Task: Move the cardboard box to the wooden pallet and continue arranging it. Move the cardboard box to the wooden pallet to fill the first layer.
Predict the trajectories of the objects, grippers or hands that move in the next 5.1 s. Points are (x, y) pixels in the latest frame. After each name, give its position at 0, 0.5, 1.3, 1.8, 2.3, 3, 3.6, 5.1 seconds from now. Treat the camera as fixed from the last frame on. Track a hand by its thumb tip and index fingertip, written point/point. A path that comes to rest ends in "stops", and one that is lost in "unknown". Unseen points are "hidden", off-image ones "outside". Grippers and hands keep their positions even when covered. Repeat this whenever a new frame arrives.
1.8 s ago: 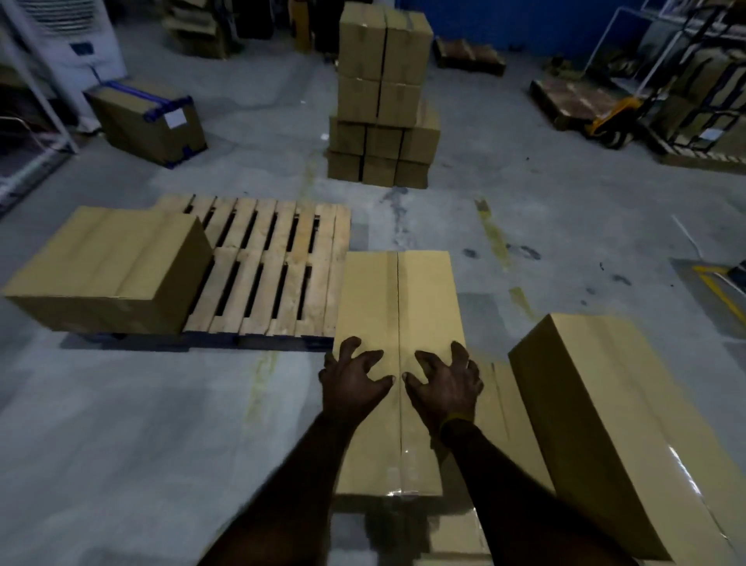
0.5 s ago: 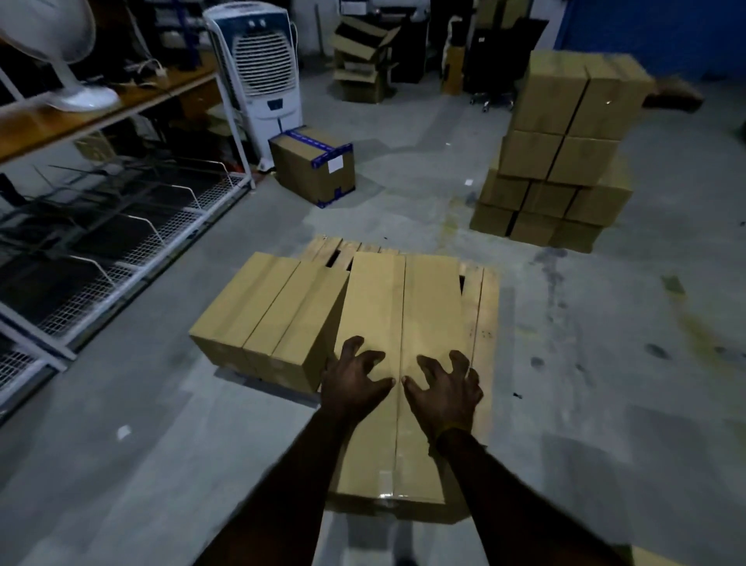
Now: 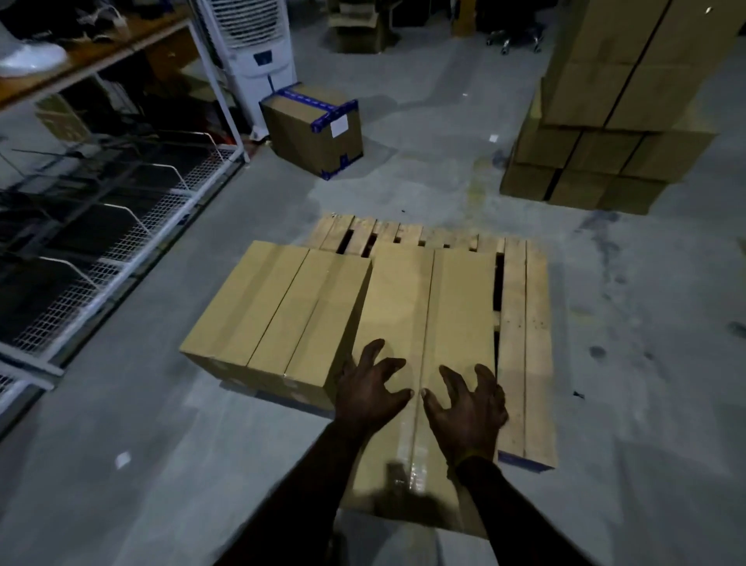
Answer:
long brown cardboard box: (422, 379) (403, 375) (398, 362) (391, 359) (395, 347) (399, 335) (398, 335) (385, 331)
left hand: (415, 389)/(404, 357) (377, 372)/(374, 351) (359, 388)/(363, 361) (323, 420)/(340, 388) (327, 406)/(337, 374) (329, 389)/(334, 373) (329, 388)/(336, 370) outside
right hand: (425, 393)/(444, 370) (388, 378)/(404, 362) (376, 393)/(394, 369) (392, 439)/(392, 401) (393, 422)/(382, 394) (400, 408)/(399, 375) (400, 409)/(398, 375) outside

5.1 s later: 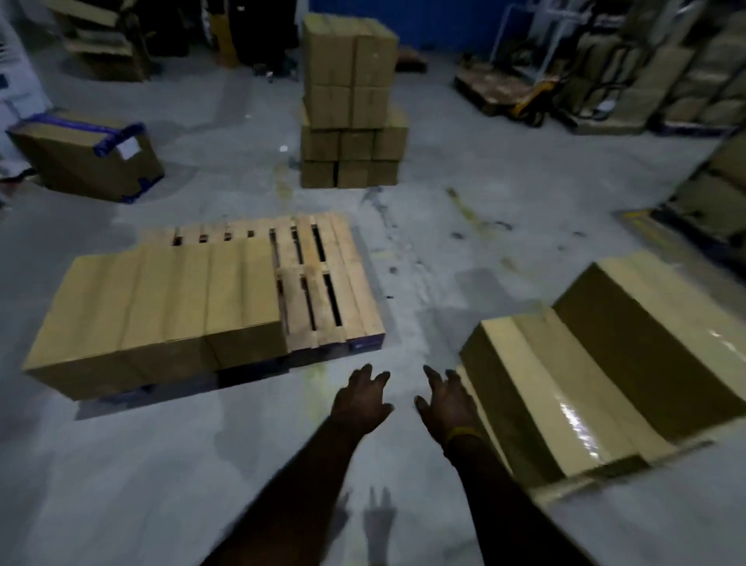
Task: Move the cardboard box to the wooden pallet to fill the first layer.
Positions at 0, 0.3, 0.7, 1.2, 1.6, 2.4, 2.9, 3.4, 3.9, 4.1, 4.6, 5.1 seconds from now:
long brown cardboard box: (659, 338) (659, 338) (659, 338) (659, 338) (659, 338) (651, 337) (658, 340) (629, 318) (516, 324) (486, 319) (417, 292) (356, 276)
left hand: (397, 403)/(391, 366) (500, 414)/(497, 373) (614, 377)/(610, 339) (685, 334)/(679, 308) (696, 325)/(680, 302) (707, 335)/(669, 313) (707, 332)/(675, 314) (680, 310)/(648, 298) (563, 325)/(530, 309) (526, 323)/(495, 306) (439, 290)/(412, 275) (362, 264)/(344, 254)
right hand: (422, 397)/(436, 366) (544, 428)/(565, 398) (649, 393)/(669, 369) (724, 353)/outside (724, 331)/(732, 314) (717, 330)/(710, 309) (718, 326)/(711, 309) (687, 308)/(682, 288) (571, 321)/(573, 294) (536, 317)/(538, 288) (443, 286)/(453, 261) (366, 262)/(378, 246)

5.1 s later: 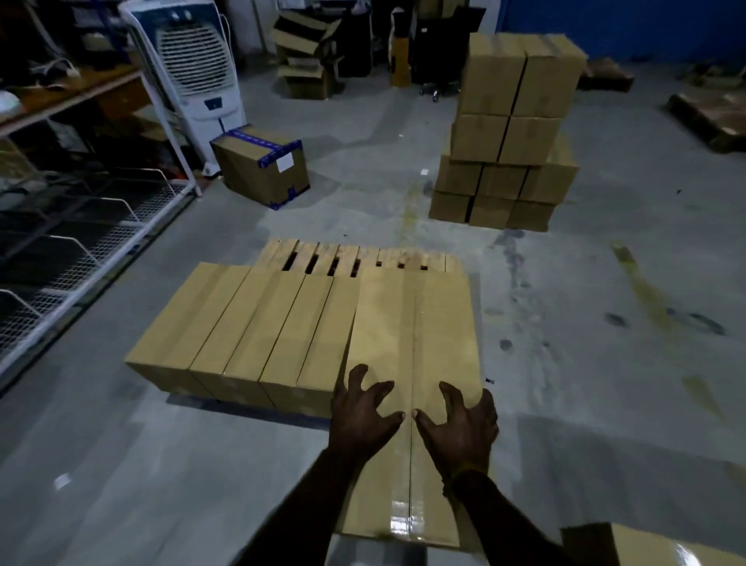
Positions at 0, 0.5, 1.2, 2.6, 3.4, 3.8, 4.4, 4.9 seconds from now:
long brown cardboard box: (414, 397) (389, 365) (385, 370) (384, 351) (385, 347) (385, 347) (386, 345) (380, 347)
left hand: (406, 414)/(390, 381) (378, 366)/(371, 348) (375, 376)/(371, 358) (346, 404)/(347, 370) (345, 395)/(345, 366) (345, 396)/(344, 368) (345, 393)/(344, 368) (398, 408)/(401, 383)
right hand: (414, 410)/(445, 384) (386, 366)/(408, 352) (385, 380)/(402, 362) (399, 414)/(393, 382) (400, 406)/(391, 376) (400, 408)/(391, 376) (399, 405)/(392, 374) (421, 399)/(424, 378)

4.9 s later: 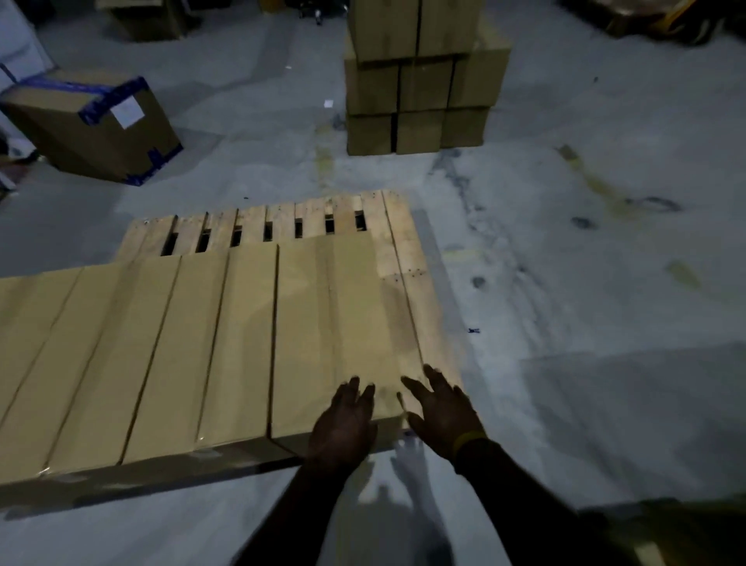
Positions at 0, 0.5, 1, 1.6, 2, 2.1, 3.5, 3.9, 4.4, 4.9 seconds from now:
long brown cardboard box: hidden outside outside outside outside outside (474, 346) (450, 332) (439, 332) (441, 333)
left hand: (383, 434)/(376, 389) outside/(743, 506) outside outside outside outside (491, 365)/(459, 334) (458, 343)/(429, 321) (454, 374)/(441, 338) (434, 451)/(426, 387)
right hand: (417, 408)/(412, 369) outside outside outside outside outside (506, 359)/(519, 327) (477, 344)/(488, 315) (462, 351)/(472, 319) (508, 432)/(488, 378)

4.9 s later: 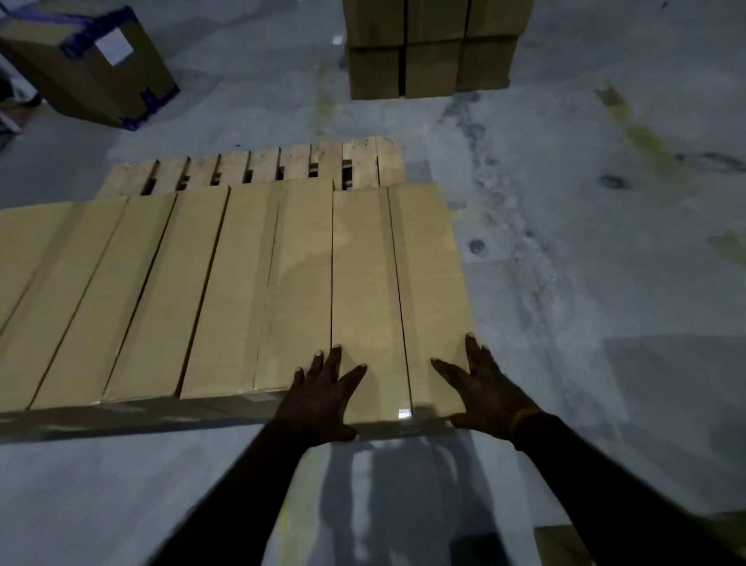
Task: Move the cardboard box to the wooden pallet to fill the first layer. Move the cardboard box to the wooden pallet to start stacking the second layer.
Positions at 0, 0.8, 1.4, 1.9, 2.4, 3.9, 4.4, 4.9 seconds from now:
long brown cardboard box: (396, 298) (400, 280) (400, 279) (399, 277) (386, 273) stops
left hand: (355, 431)/(359, 359) (326, 381)/(333, 358) (335, 380)/(336, 360) (332, 382)/(335, 363) (480, 477)/(468, 413) unknown
right hand: (450, 417)/(436, 354) (457, 384)/(432, 332) (459, 379)/(429, 332) (455, 381)/(432, 333) (554, 478)/(546, 407) unknown

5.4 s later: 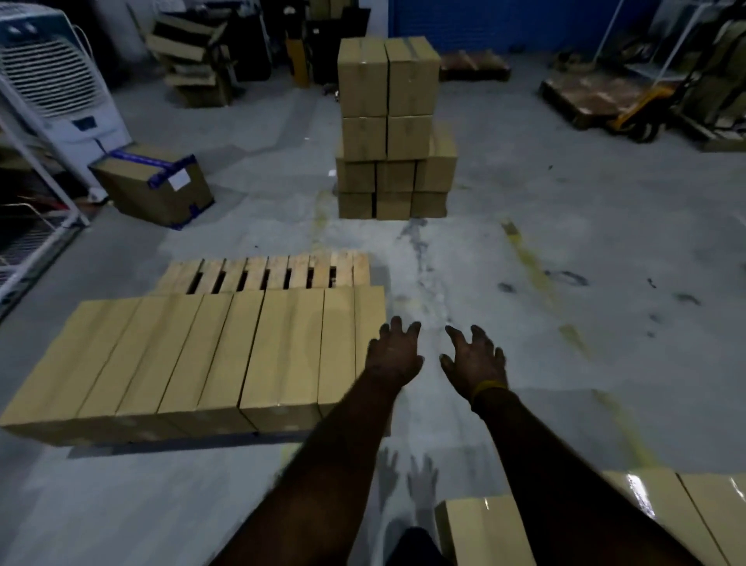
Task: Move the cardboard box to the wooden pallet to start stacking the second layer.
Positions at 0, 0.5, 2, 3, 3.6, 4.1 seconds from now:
left hand: (422, 358)/(413, 320) (438, 261)/(430, 238) (449, 92)/(441, 81) (420, 51)/(414, 46) (410, 51)/(399, 49) (413, 51)/(397, 51)
right hand: (443, 353)/(453, 323) (457, 247)/(461, 230) (463, 83)/(463, 73) (429, 49)/(428, 45) (419, 52)/(420, 50) (420, 51)/(422, 50)

